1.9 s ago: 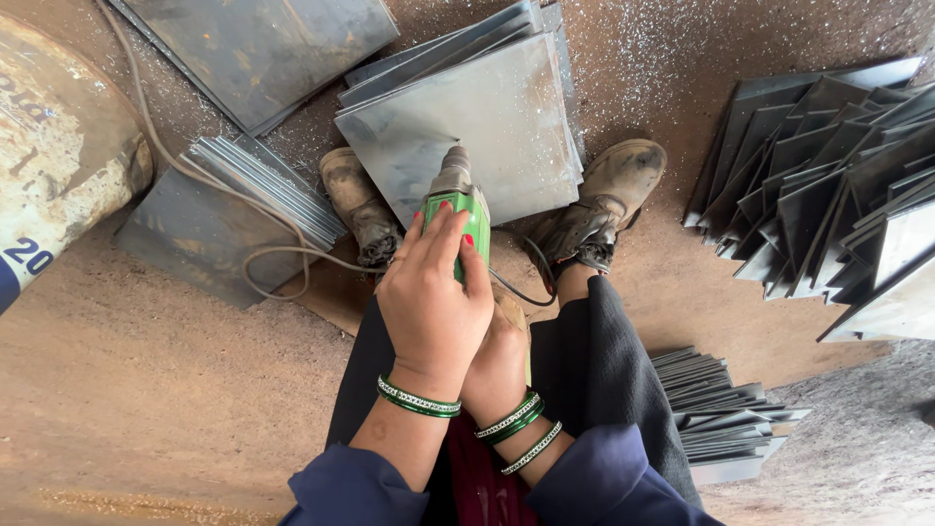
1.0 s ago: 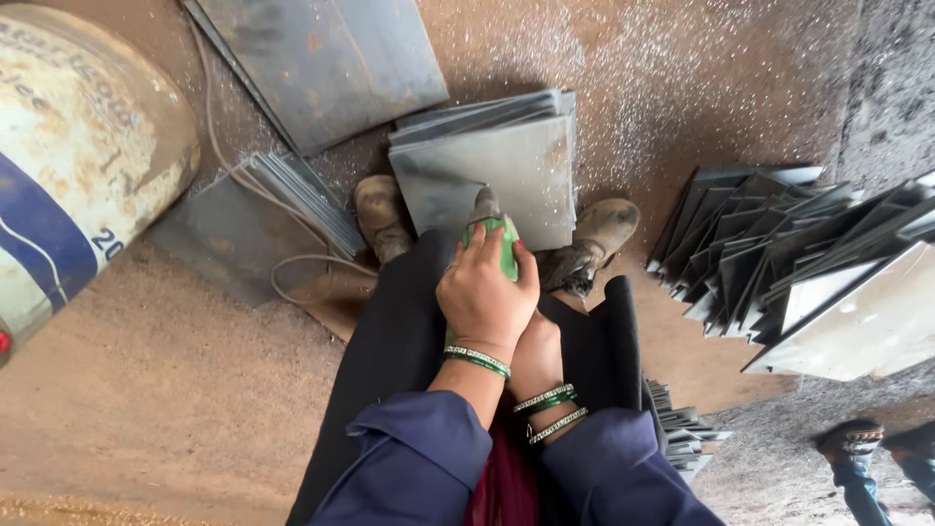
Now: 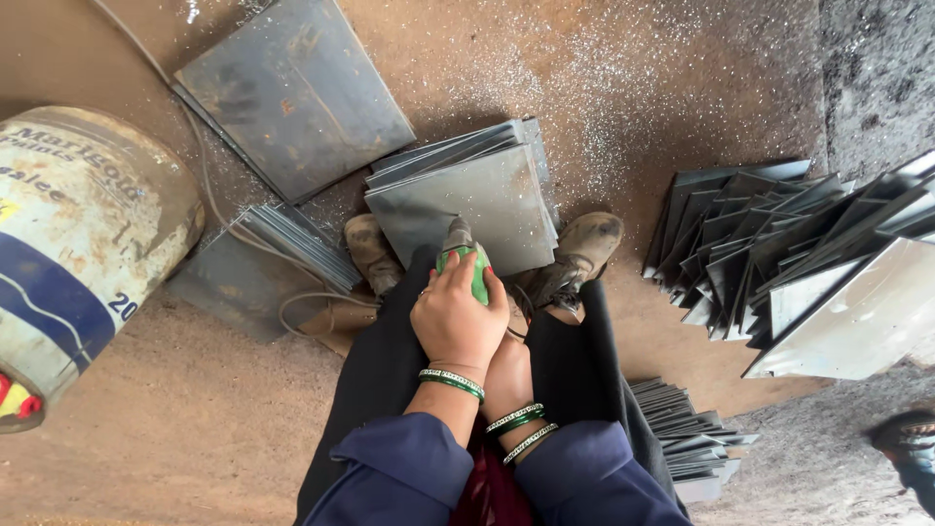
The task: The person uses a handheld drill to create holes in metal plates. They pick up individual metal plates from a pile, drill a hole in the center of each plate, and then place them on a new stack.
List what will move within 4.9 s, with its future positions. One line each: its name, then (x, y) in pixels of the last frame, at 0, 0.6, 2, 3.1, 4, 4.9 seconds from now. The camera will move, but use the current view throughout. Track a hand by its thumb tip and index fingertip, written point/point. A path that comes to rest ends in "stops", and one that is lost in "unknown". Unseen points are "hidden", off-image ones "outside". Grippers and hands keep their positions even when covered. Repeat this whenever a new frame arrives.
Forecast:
green electric drill: (462, 264) (461, 272) (465, 278) (469, 280) (474, 279) (467, 282)
left hand: (486, 268)/(471, 252) (468, 284)/(465, 260) (474, 295)/(470, 268) (477, 287)/(474, 267) (487, 288)/(485, 267) (478, 294)/(475, 272)
right hand: (466, 329)/(474, 304) (446, 349)/(459, 329) (448, 355)/(467, 333) (460, 353)/(470, 345) (468, 354)/(473, 344) (456, 363)/(465, 347)

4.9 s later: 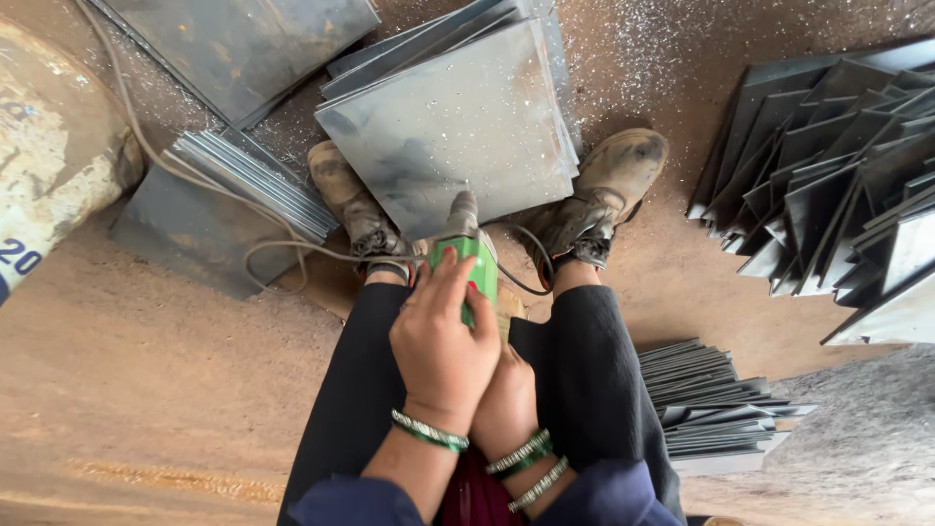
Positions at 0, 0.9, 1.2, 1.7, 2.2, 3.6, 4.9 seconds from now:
green electric drill: (463, 266) (462, 326) (454, 323) (468, 322) (464, 326) (465, 322) (491, 336)
rust-stained square metal plate: (241, 44) (241, 44) (241, 44) (241, 44) outside (547, 207) (480, 135)
left hand: (475, 288)/(469, 258) (349, 154)/(330, 141) (344, 135)/(328, 117) (223, 41)/(164, 10) outside (464, 220)/(464, 205) (505, 223)/(570, 195)
right hand: (455, 361)/(466, 341) (443, 389)/(466, 374) (436, 377)/(463, 366) (445, 377)/(468, 359) (441, 378)/(469, 355) (441, 377)/(466, 361) (471, 392)/(480, 370)

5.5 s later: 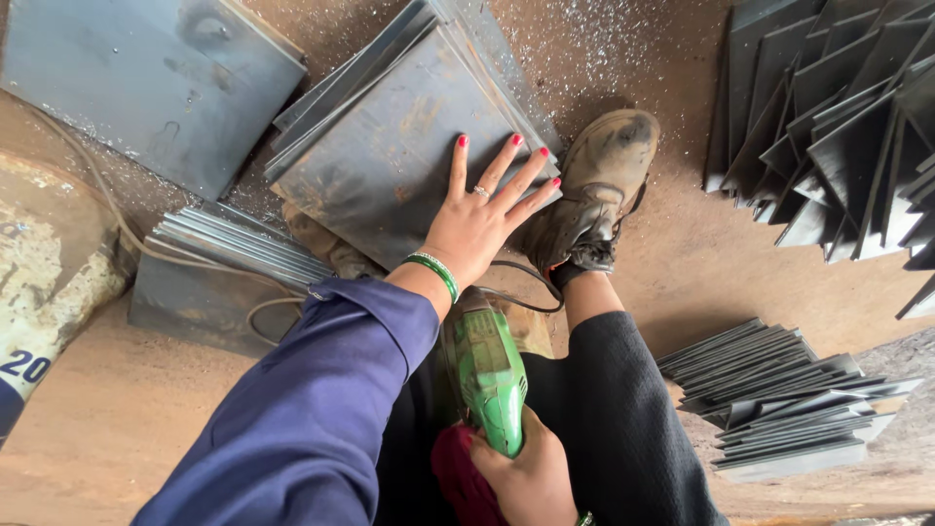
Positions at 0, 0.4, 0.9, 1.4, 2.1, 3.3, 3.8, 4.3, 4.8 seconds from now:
green electric drill: (486, 371) (492, 365) (484, 347) (457, 271) (460, 262) (458, 262) (455, 259) (475, 257) (509, 207)
left hand: (494, 211)/(558, 177) (488, 208)/(553, 183) (459, 186)/(449, 137) (484, 241)/(482, 215) (483, 235)/(482, 206) (479, 228)/(481, 205) (475, 225)/(478, 204) (508, 201)/(451, 161) (558, 219)/(530, 189)
right hand: (469, 438)/(482, 409) (471, 431)/(483, 412) (465, 435)/(485, 400) (439, 366)/(475, 346) (437, 362)/(473, 337) (435, 356)/(471, 332) (433, 355)/(472, 334) (444, 351)/(476, 321) (456, 330)/(487, 301)

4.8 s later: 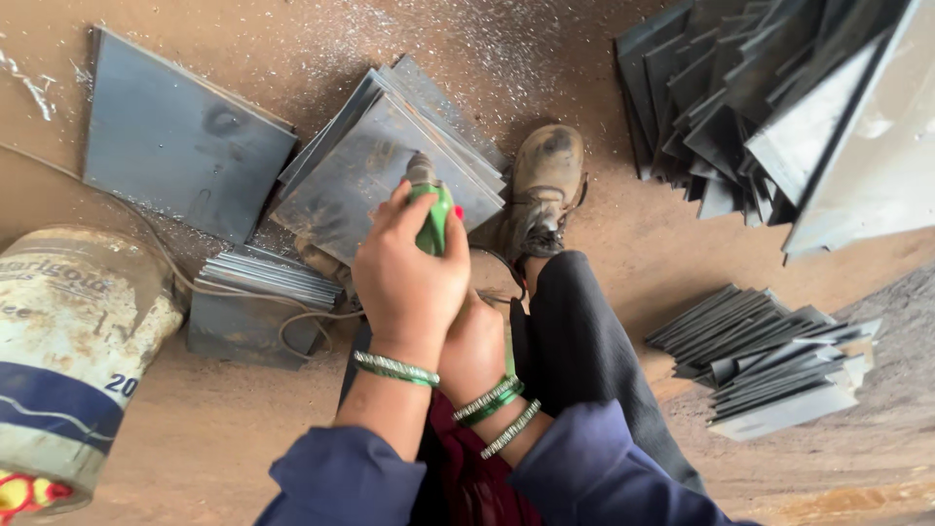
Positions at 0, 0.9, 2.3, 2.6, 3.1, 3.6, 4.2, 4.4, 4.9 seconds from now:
green electric drill: (428, 215) (455, 220) (452, 229) (455, 234) (461, 232) (460, 231) (462, 228) (427, 275) (478, 228)
left hand: (454, 217)/(434, 200) (469, 222)/(459, 212) (458, 241)/(456, 217) (459, 248)/(460, 222) (466, 248)/(468, 224) (466, 248)/(466, 223) (465, 247)/(464, 225) (454, 248)/(452, 234) (494, 246)/(489, 235)
right hand: (407, 309)/(435, 288) (420, 311)/(449, 289) (420, 321)/(448, 301) (420, 326)/(444, 297) (419, 327)/(441, 301) (419, 327)/(438, 298) (426, 318)/(445, 295) (457, 299)/(474, 280) (446, 320)/(460, 286)

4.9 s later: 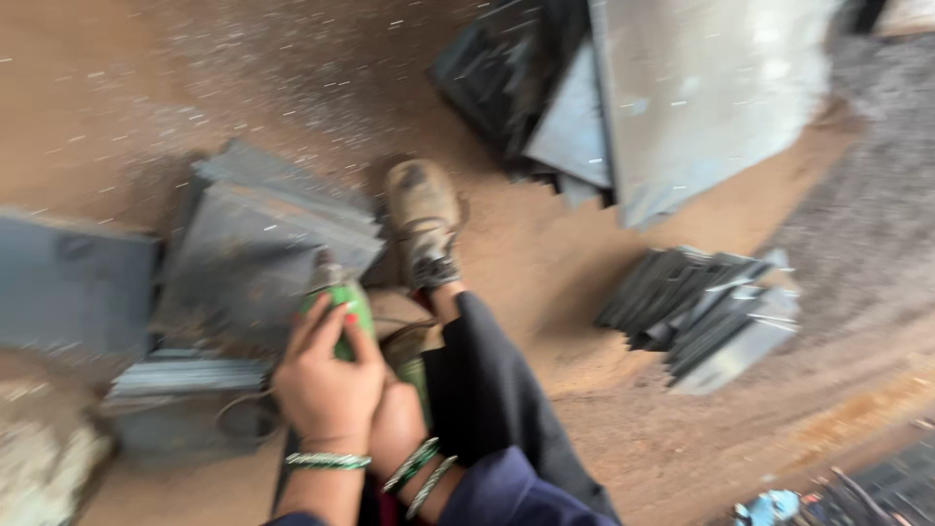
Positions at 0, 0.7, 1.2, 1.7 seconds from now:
green electric drill: (335, 307) (334, 313) (330, 314) (312, 334)
left hand: (347, 322)/(342, 311) (348, 322)/(342, 308) (344, 323)/(338, 308) (317, 360)/(311, 335)
right hand: (328, 402)/(343, 361) (336, 404)/(347, 374) (333, 406)/(339, 389) (314, 431)/(335, 379)

